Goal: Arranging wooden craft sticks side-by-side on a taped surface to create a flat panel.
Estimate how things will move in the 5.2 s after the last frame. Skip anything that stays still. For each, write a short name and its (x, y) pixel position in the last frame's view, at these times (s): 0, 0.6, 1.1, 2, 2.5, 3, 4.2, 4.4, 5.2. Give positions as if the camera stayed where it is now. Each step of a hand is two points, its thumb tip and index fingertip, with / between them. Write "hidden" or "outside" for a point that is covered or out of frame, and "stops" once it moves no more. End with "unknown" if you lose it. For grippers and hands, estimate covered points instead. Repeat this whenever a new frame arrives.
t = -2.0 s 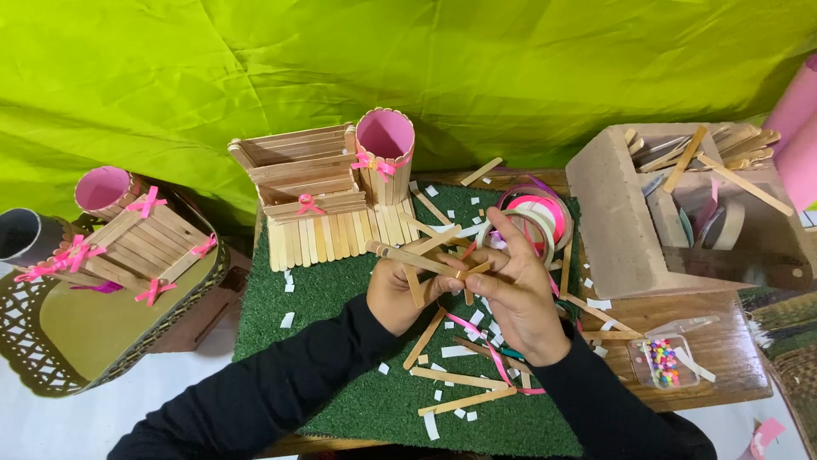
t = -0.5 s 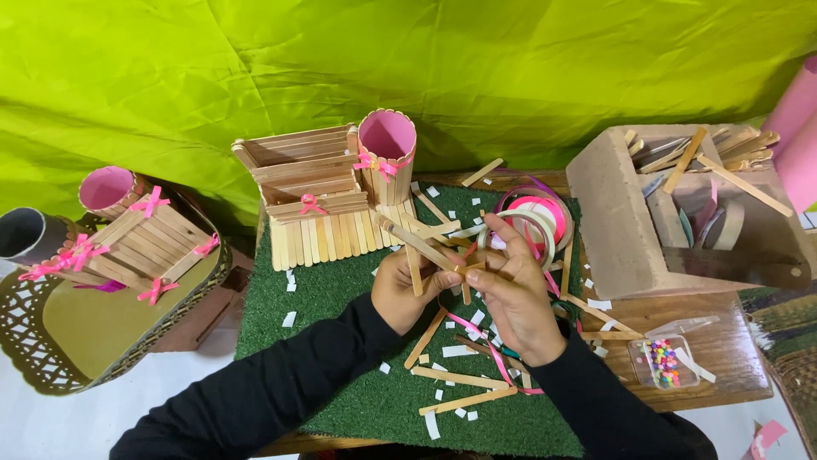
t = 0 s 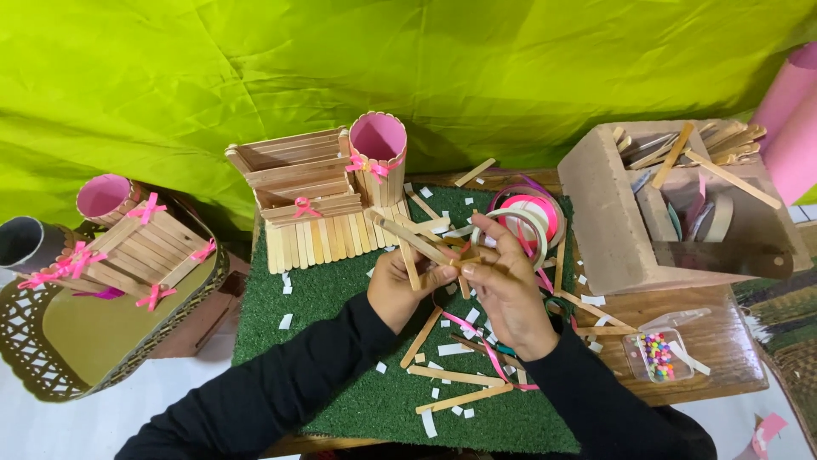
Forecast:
crossed craft stick frame: (424, 245) (429, 248) (418, 251) (494, 197) (371, 244) (339, 242) (368, 239) (369, 239) (339, 258)
left hand: (459, 272)/(458, 256) (465, 279)/(459, 253) (460, 275)/(454, 267) (403, 235)/(395, 214) outside outside outside stops
right hand: (461, 267)/(476, 212) (465, 258)/(468, 232) (430, 265)/(434, 255) (503, 222)/(498, 211) (386, 242)/(392, 237) (353, 244)/(358, 240) (394, 237)/(392, 229) (401, 243)/(400, 229) (366, 251)/(369, 246)

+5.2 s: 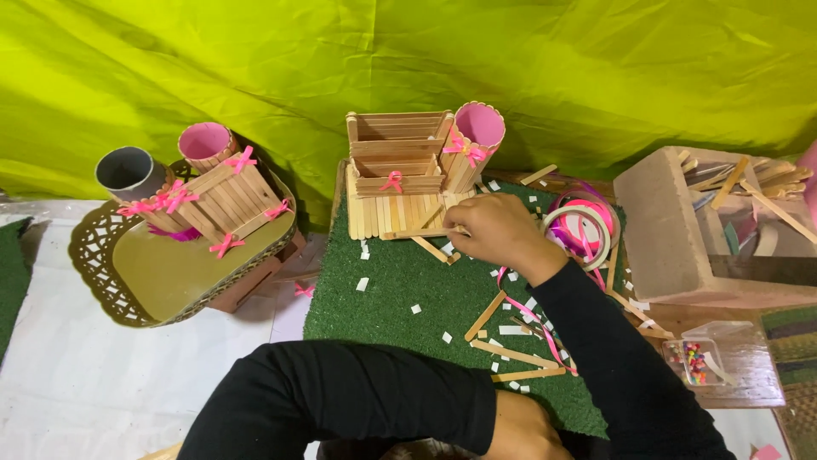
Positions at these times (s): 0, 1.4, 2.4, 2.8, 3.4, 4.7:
crossed craft stick frame: (430, 234) (540, 164) (518, 211) (509, 209) (519, 218) (508, 287)
left hand: outside/(547, 458) (553, 458)/(571, 455) (536, 252)/(534, 239) (526, 247)/(524, 241) (530, 264)/(525, 254) (462, 309)/(475, 294)
right hand: (457, 231)/(459, 228) (531, 195)/(542, 183) (526, 238)/(528, 224) (564, 213)/(555, 202) (544, 247)/(552, 232) (602, 316)/(601, 293)

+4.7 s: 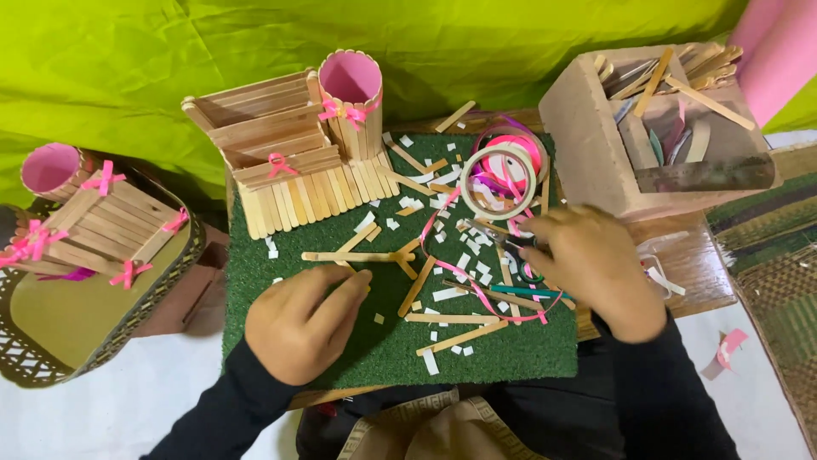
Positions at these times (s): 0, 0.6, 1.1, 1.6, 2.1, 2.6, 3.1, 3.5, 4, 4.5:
white tape roll: (497, 183) (497, 183) (507, 167) (529, 186) (484, 202) (494, 186) (463, 206) (479, 201) (510, 203) (492, 234)
black and green scissors: (513, 243) (533, 250) (600, 258) (637, 257) (559, 245) (549, 228) (582, 215) (581, 201) (585, 192) (511, 296)
left hand: (354, 291)/(361, 272) (405, 220)/(406, 220) (511, 221)/(513, 194) (479, 199)/(500, 170) (466, 186)/(469, 151) (461, 180)/(460, 139) (400, 178)/(435, 140) (413, 177)/(444, 148) (436, 201)/(450, 166) (469, 235)/(488, 220)
right hand: (528, 252)/(526, 227) (549, 275)/(543, 244) (585, 295)/(608, 249) (584, 283)/(641, 242) (506, 267)/(544, 227) (498, 237)/(534, 210) (529, 221)/(561, 194) (521, 224)/(545, 188) (563, 204)/(556, 178) (478, 289)/(492, 262)

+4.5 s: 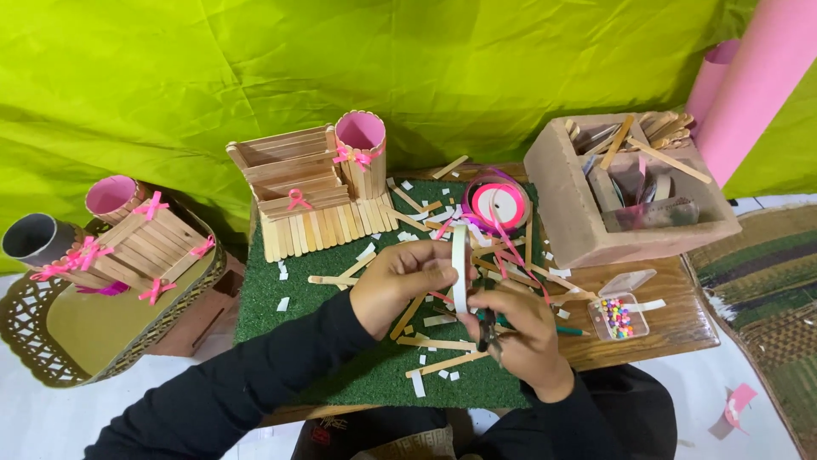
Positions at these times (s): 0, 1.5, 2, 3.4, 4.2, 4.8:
white tape roll: (461, 270) (427, 214) (408, 193) (393, 196) (401, 242) (411, 240)
black and green scissors: (488, 332) (526, 199) (482, 225) (481, 233) (468, 258) (499, 220)
left hand: (449, 274)/(467, 262) (427, 252)/(437, 226) (415, 253)/(417, 217) (408, 232)/(406, 232) (409, 254)/(420, 243) (423, 252)/(432, 232)
right hand: (459, 325)/(469, 300) (481, 235)/(494, 193) (436, 250)/(449, 215) (421, 241)/(444, 214) (429, 258)/(441, 233) (444, 239)/(467, 201)

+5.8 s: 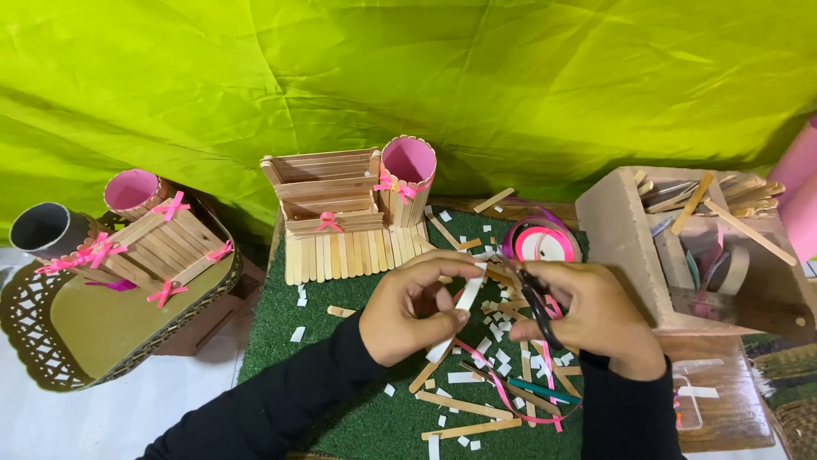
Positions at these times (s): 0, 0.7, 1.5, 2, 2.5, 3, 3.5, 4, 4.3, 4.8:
white tape roll: (449, 327) (443, 328) (446, 332) (450, 337) (443, 319) (442, 319) (442, 321) (445, 311) (448, 309) (442, 332)
black and green scissors: (534, 296) (523, 305) (521, 307) (554, 258) (515, 279) (511, 293) (507, 294) (515, 290) (508, 299) (537, 278)
left hand: (465, 318)/(479, 276) (454, 321)/(473, 280) (456, 328)/(471, 279) (459, 322)/(448, 281) (461, 306)/(446, 272) (456, 304)/(447, 247) (458, 309)/(450, 249) (461, 309)/(468, 282) (459, 303)/(477, 272) (453, 309)/(451, 255)
right hand: (512, 338)/(517, 271) (527, 360)/(519, 303) (527, 353)/(519, 306) (495, 299)/(517, 250) (496, 313)/(505, 257) (500, 324)/(507, 279) (509, 315)/(508, 280) (528, 303)/(518, 286) (495, 328)/(508, 278) (542, 300)/(535, 263)

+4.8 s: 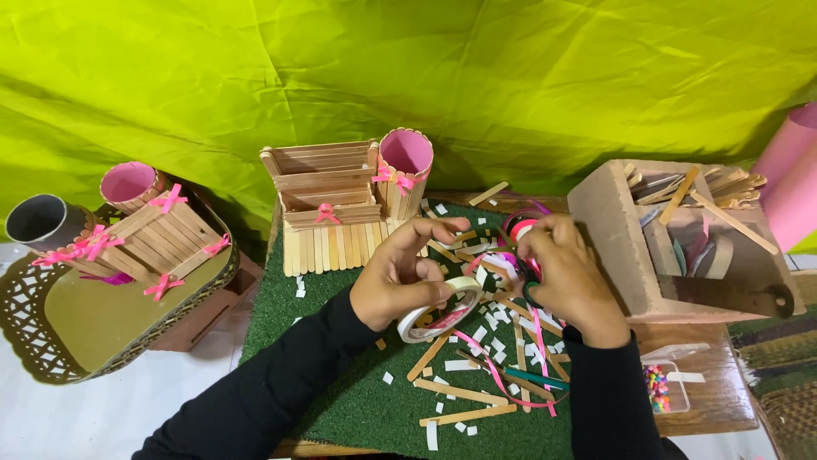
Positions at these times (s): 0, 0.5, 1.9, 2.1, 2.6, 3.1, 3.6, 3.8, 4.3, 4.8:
crossed craft stick frame: (335, 301) (335, 301) (335, 301) (335, 301) (335, 301) (361, 317) (379, 288) (395, 280) (394, 274) (361, 279)
white tape roll: (439, 310) (437, 302) (459, 283) (461, 285) (516, 290) (515, 278) stops
black and green scissors: (529, 271) (523, 272) (526, 266) (527, 274) (539, 235) stops
small white tape piece: hidden hidden (519, 236) (532, 211) (578, 187) (356, 263) (420, 215) (459, 199) (460, 201) (422, 277)
left hand: (448, 293)/(447, 242) (443, 287)/(453, 240) (463, 293)/(478, 289) (462, 292)/(457, 285) (407, 294)/(397, 265) (316, 320)/(307, 319) (315, 348)/(316, 338) (382, 314)/(378, 298) (415, 294)/(410, 279) (379, 280)/(375, 270)
right hand: (533, 291)/(526, 256) (520, 294)/(519, 264) (506, 262)/(503, 266) (505, 273)/(531, 211) (533, 277)/(591, 192) (393, 321)/(361, 262) (403, 292)/(409, 219) (411, 293)/(458, 201) (415, 295)/(465, 201) (426, 285)/(425, 277)

